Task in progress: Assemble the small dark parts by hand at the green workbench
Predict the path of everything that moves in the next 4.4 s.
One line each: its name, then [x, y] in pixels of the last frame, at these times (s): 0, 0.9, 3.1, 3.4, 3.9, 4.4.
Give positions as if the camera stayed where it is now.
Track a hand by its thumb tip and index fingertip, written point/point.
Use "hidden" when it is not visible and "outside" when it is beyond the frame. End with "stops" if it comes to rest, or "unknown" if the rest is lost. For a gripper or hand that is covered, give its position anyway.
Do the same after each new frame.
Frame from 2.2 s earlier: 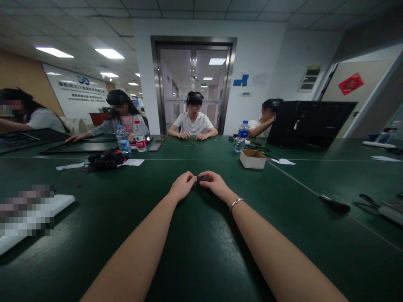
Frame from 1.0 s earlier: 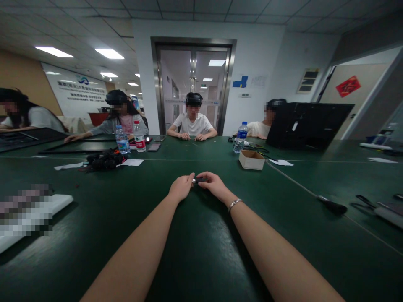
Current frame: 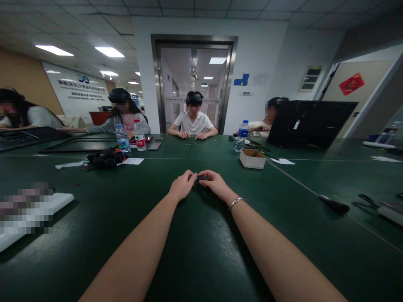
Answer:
small black part with metal tip: [201, 178] [199, 178] hidden hidden [63, 212] [63, 212]
small black part with metal tip: [336, 205] [336, 205] [324, 198] [276, 193] [202, 183] [202, 181]
right hand: [199, 183]/[198, 176] [199, 183]/[198, 176] [317, 196]/[311, 196] [271, 192]/[266, 191] [202, 183]/[198, 182] [206, 186]/[201, 179]

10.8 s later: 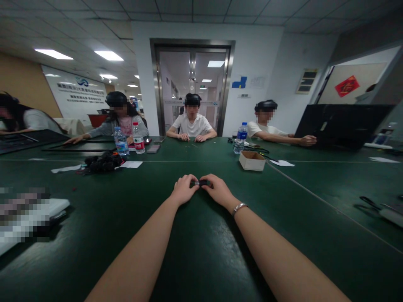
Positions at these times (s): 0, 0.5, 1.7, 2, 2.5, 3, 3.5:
left hand: [198, 185]/[197, 184] [196, 179]/[195, 188] [198, 180]/[197, 185] [197, 179]/[196, 184] [198, 181]/[197, 185] [195, 176]/[194, 189] [195, 175]/[194, 187]

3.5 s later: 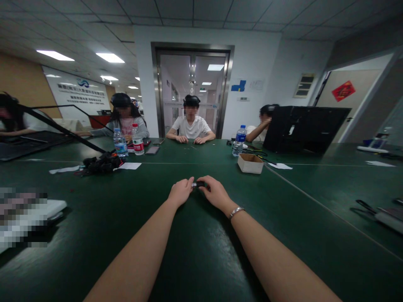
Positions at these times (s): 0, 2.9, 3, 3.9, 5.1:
small black part with metal tip: [55, 220] [82, 209] [95, 205] [182, 183] [193, 186]
small black part with metal tip: [200, 184] [334, 211] stops
left hand: [193, 177]/[193, 189] [85, 211]/[90, 206] [98, 206]/[100, 201] [184, 186]/[184, 181] [201, 184]/[196, 189]
right hand: [201, 188]/[197, 183] [333, 206]/[334, 212] [332, 206]/[334, 213] [327, 208]/[328, 205] [204, 198]/[205, 192]

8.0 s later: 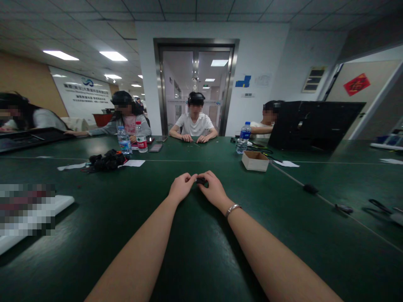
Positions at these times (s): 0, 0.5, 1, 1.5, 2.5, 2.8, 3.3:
left hand: [196, 175]/[191, 185] [198, 181]/[196, 178] [198, 180]/[196, 179] [197, 176]/[194, 180] [195, 177]/[195, 173] [197, 177]/[194, 180] [197, 181]/[195, 175]

